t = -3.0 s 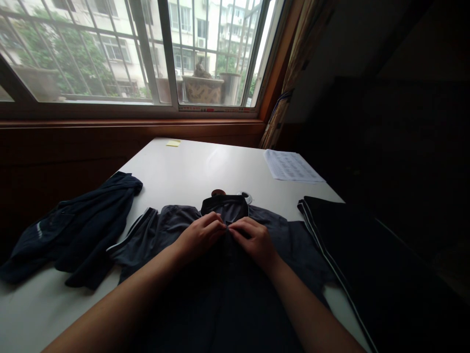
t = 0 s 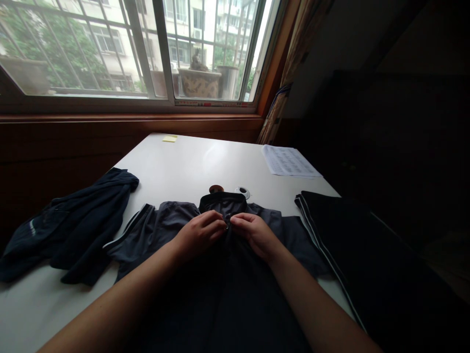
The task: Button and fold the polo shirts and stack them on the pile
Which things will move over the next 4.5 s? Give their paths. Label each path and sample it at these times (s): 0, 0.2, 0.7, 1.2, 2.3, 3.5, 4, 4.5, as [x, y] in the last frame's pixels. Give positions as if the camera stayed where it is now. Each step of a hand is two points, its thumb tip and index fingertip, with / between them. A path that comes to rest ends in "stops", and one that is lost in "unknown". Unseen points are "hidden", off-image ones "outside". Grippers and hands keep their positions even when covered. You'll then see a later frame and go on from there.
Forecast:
right hand: [233, 220]/[231, 222] [233, 220]/[232, 221] [232, 221]/[230, 222] [230, 225]/[228, 222] [227, 227]/[232, 222] [226, 225]/[226, 227] stops

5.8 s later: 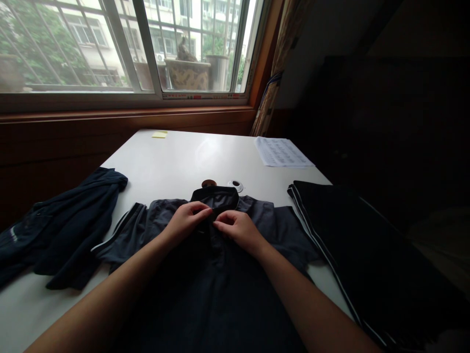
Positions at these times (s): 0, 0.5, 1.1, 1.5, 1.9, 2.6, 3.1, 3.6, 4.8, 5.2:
left hand: [212, 210]/[212, 215] [212, 210]/[212, 214] [209, 223]/[215, 218] [211, 215]/[211, 205] [213, 218]/[213, 212] [215, 220]/[215, 218] [214, 219]/[217, 218] [213, 222]/[215, 218] stops
right hand: [214, 224]/[216, 226] [226, 212]/[224, 202] [227, 215]/[223, 212] [227, 216]/[225, 213] [223, 219]/[220, 217] [224, 219]/[220, 219] [221, 219]/[219, 219] [220, 220]/[218, 218] [220, 217]/[220, 214] [221, 216]/[223, 215]

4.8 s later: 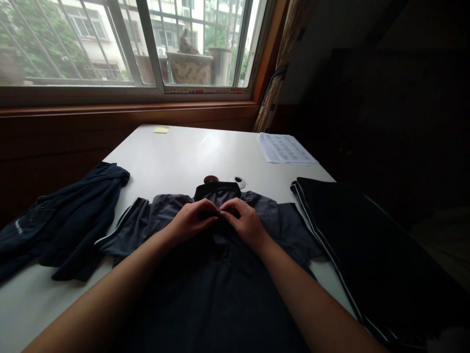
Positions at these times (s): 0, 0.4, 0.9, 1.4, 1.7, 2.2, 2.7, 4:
left hand: [217, 219]/[217, 213] [216, 218]/[216, 212] [215, 216]/[214, 209] [215, 216]/[214, 209] [215, 216]/[213, 210] [214, 217]/[216, 207] [212, 211]/[215, 202] [213, 214]/[214, 207]

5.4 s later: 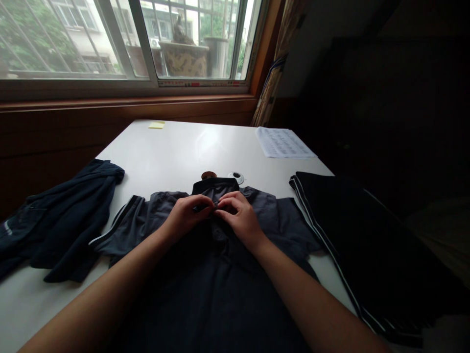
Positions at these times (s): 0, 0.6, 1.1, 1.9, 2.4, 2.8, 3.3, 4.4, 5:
left hand: [212, 209]/[213, 208] [214, 210]/[216, 202] [211, 209]/[213, 206] [210, 207]/[209, 210] [209, 207]/[210, 205] [211, 205]/[210, 202] [211, 206]/[208, 196] stops

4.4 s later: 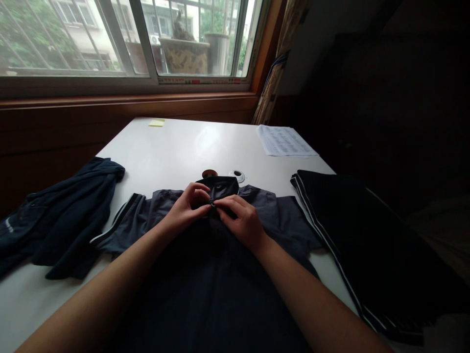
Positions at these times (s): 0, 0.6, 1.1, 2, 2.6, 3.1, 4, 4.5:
left hand: [213, 207]/[209, 193] [211, 206]/[210, 194] [212, 205]/[213, 195] [212, 205]/[210, 194] [204, 196]/[205, 196] [205, 214]/[209, 216] [214, 216]/[213, 217] [213, 215]/[213, 218]
right hand: [221, 209]/[213, 205] [218, 210]/[214, 207] [216, 211]/[217, 211] [225, 204]/[222, 203] [214, 222]/[220, 219] [222, 215]/[223, 217] [228, 213]/[226, 215] [228, 213]/[226, 215]

